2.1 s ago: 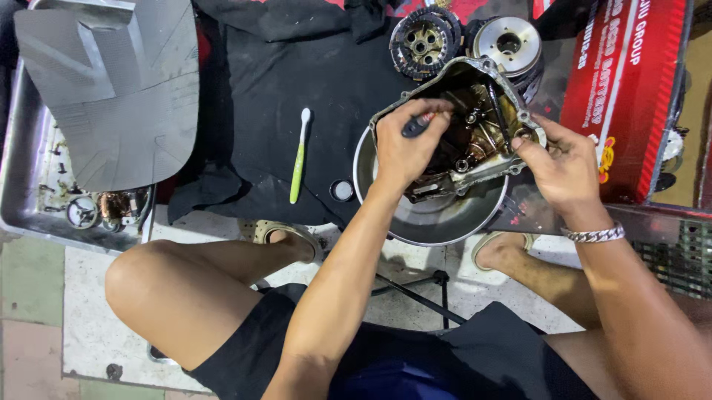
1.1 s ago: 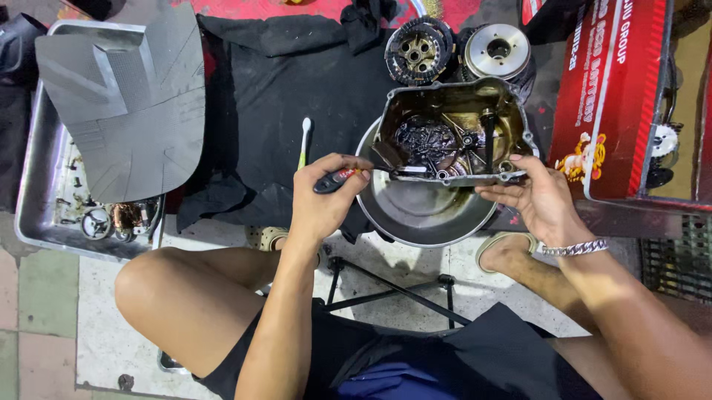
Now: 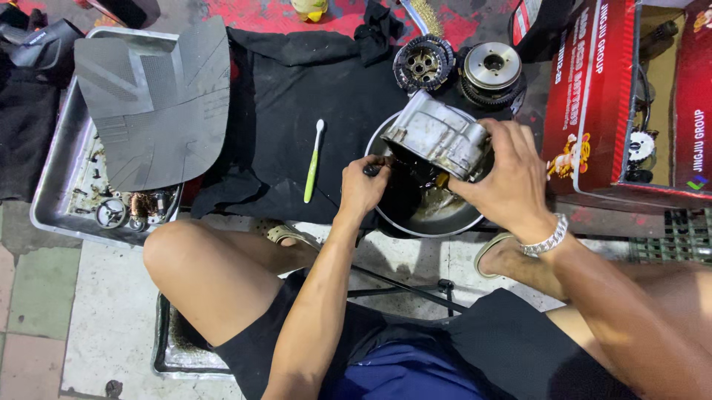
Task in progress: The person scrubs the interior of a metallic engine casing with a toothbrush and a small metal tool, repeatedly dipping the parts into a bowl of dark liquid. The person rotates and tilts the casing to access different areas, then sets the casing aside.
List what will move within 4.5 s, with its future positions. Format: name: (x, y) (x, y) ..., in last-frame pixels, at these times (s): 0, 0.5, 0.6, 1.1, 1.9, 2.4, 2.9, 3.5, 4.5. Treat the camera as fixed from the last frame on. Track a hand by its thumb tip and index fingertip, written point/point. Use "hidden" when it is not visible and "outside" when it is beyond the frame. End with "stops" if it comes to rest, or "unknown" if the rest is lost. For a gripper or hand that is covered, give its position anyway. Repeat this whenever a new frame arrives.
metal engine casing: (438, 139) (425, 156) (426, 156) (432, 158) (460, 127) (480, 127) (459, 138) (452, 155) (428, 162)
black-handled cleaning brush: (379, 168) (369, 168) (370, 169) (370, 169) (375, 165) (380, 169) (375, 175) (352, 146) (406, 138)
left hand: (386, 165)/(383, 160) (385, 168)/(381, 153) (387, 168)/(382, 154) (390, 170)/(383, 155) (381, 162)/(382, 153) (389, 166)/(384, 164) (387, 170)/(384, 164) (357, 145)/(353, 138) (415, 131)/(408, 131)
right hand: (455, 178)/(483, 125) (442, 201)/(457, 145) (442, 199)/(455, 148) (446, 206)/(460, 157) (496, 153)/(529, 113) (549, 131)/(551, 135) (517, 155)/(521, 141) (507, 174)/(504, 163) (483, 173)/(484, 175)

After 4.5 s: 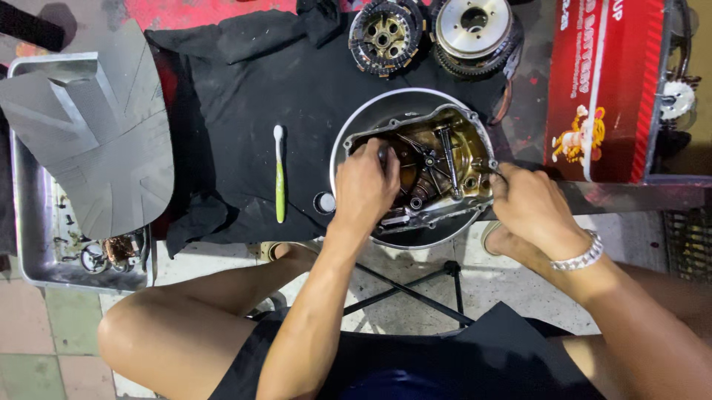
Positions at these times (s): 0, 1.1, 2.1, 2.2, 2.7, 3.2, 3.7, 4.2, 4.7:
black-handled cleaning brush: (384, 157) (390, 147) (394, 152) (393, 148) (388, 150) (393, 166) (395, 169) (421, 188) (397, 185)
left hand: (395, 147)/(387, 145) (406, 144)/(396, 146) (406, 149)/(402, 146) (406, 153)/(402, 150) (403, 158)/(404, 155) (405, 174)/(404, 166) (407, 180)/(406, 170) (419, 202)/(434, 189) (407, 210)/(413, 194)

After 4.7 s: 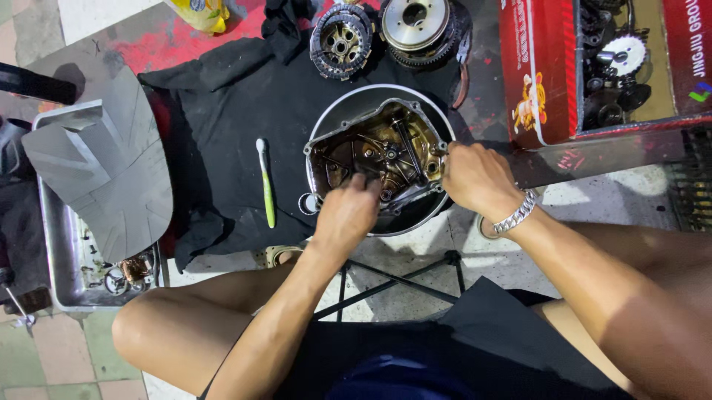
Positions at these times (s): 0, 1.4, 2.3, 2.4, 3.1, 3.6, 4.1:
metal engine casing: (378, 156) (378, 157) (379, 165) (375, 165) (383, 167) stops
black-handled cleaning brush: (365, 178) (373, 153) (300, 174) (299, 175) (295, 177) (299, 177) (301, 178)
left hand: (376, 200)/(381, 185) (388, 167)/(381, 160) (307, 173)/(306, 165) (305, 172)/(304, 164) (301, 173)/(301, 165) (306, 174)/(304, 164) (308, 174)/(305, 164)
right hand: (454, 168)/(457, 163) (454, 168)/(457, 161) (417, 187)/(417, 191) (405, 188)/(403, 190) (378, 197)/(370, 191) (378, 198)/(386, 200) (379, 199)/(383, 198)

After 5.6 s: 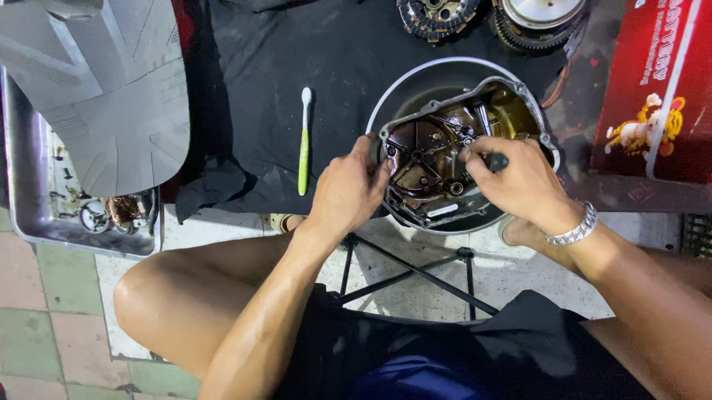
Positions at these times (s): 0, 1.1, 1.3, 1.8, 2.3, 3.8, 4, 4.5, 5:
metal engine casing: (462, 150) (467, 150) (469, 152) (474, 151) stops
black-handled cleaning brush: (485, 161) (432, 161) (442, 155) (445, 152) (454, 145) (448, 148) (448, 148) (458, 138) (464, 136)
left hand: (389, 161)/(372, 146) (388, 162)/(380, 135) (389, 160)/(381, 133) (392, 160)/(382, 134) (398, 160)/(384, 135) (399, 161)/(386, 137) (399, 161)/(386, 137) (398, 162)/(382, 130) (403, 165)/(385, 126)
right hand: (469, 161)/(465, 161) (417, 159)/(412, 162) (424, 151)/(420, 148) (424, 148)/(421, 153) (440, 141)/(433, 148) (431, 145)/(429, 153) (430, 148)/(428, 157) (447, 132)/(441, 136) (452, 137)/(446, 143)

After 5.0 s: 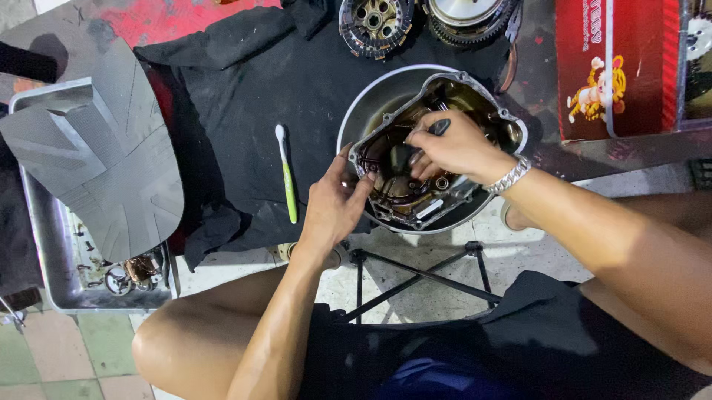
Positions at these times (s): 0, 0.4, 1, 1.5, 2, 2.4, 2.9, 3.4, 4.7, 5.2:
black-handled cleaning brush: (425, 137) (457, 140) (451, 147) (460, 154) (506, 164) (506, 162) (471, 158) (524, 159) (452, 180) (492, 124)
left hand: (369, 175)/(348, 142) (375, 175)/(351, 153) (373, 172)/(354, 153) (373, 176)/(358, 155) (374, 177)/(358, 154) (374, 177)/(358, 156) (372, 179)/(356, 157) (376, 177)/(358, 156) (370, 171)/(351, 156) (405, 219)/(406, 211)
right hand: (414, 139)/(411, 146) (440, 146)/(443, 147) (446, 163)/(446, 161) (466, 170)/(458, 162) (496, 189)/(490, 174) (493, 182)/(488, 168) (456, 184)/(457, 159) (516, 167)/(505, 164) (436, 180)/(440, 188) (467, 125)/(471, 117)

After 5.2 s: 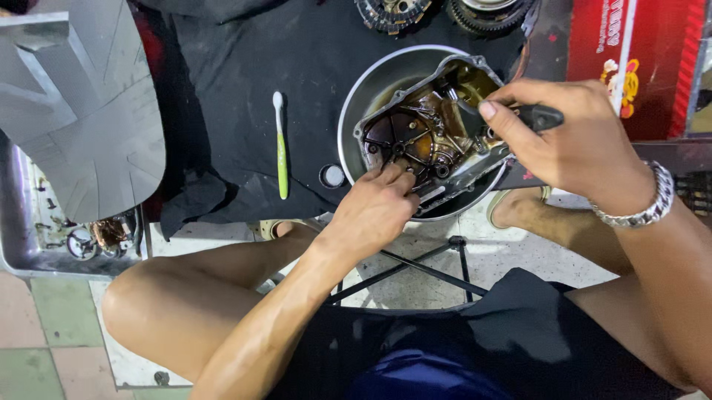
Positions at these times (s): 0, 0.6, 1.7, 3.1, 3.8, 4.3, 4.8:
metal engine casing: (436, 133) (432, 127) (437, 125) (437, 123) (432, 124) (431, 124) (422, 126)
black-handled cleaning brush: (510, 118) (529, 114) (490, 135) (485, 138) stops
left hand: (405, 209)/(405, 201) (395, 211)/(407, 193) (409, 209)/(409, 195) (300, 143)/(306, 107) (412, 208)/(430, 185) (404, 209)/(419, 194) (402, 215)/(395, 216)
right hand: (484, 116)/(487, 109) (507, 111)/(511, 107) (469, 139)/(473, 126) (467, 145)/(473, 135) stops

